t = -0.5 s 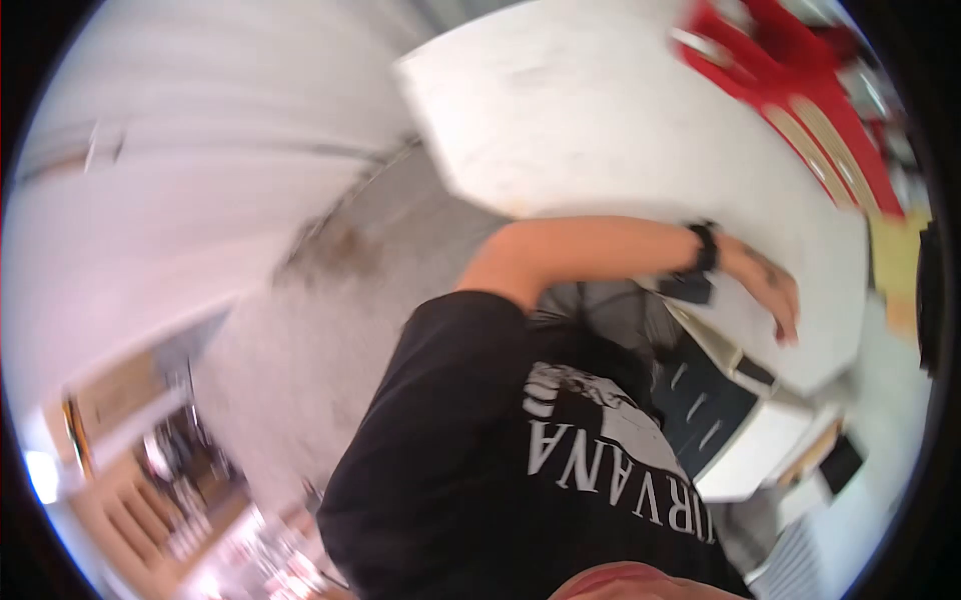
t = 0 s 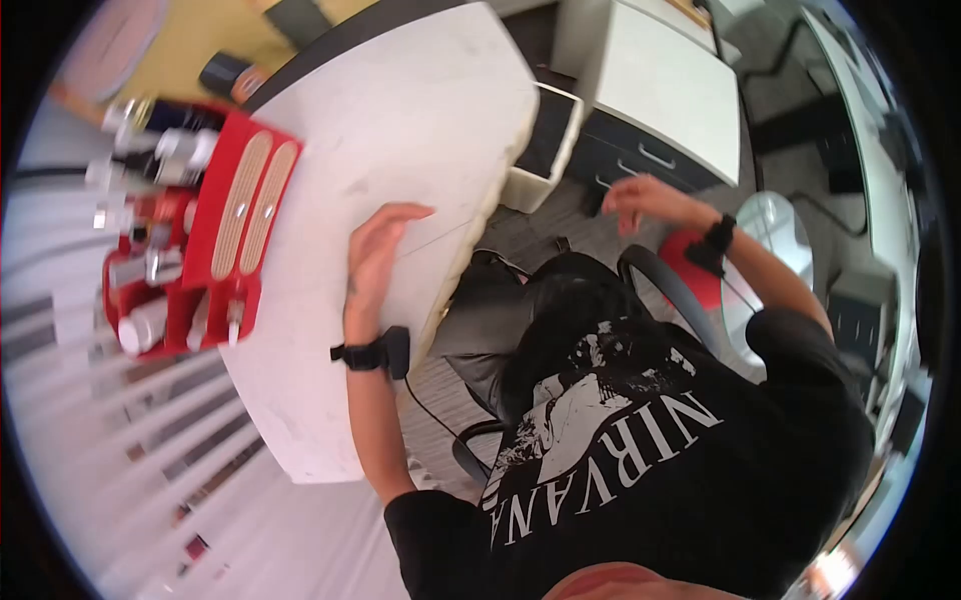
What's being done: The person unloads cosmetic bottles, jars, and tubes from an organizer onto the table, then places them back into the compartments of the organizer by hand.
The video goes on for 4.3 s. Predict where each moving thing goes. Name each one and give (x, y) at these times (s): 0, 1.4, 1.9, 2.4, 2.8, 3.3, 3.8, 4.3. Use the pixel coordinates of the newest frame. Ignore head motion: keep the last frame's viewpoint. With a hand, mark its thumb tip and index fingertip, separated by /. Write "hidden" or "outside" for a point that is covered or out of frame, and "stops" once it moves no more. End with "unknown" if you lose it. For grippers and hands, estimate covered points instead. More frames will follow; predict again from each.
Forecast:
left hand: (402, 224)/(421, 215) (482, 241)/(470, 172) (480, 240)/(468, 172) (482, 237)/(474, 170) (474, 235)/(459, 173) (475, 235)/(452, 178) (471, 235)/(451, 179) (477, 237)/(460, 179)
right hand: (617, 204)/(613, 215) (639, 327)/(636, 337) (629, 365)/(623, 372) (644, 350)/(641, 359) (649, 291)/(641, 300) (674, 261)/(670, 282) (701, 299)/(688, 322) (691, 282)/(695, 282)

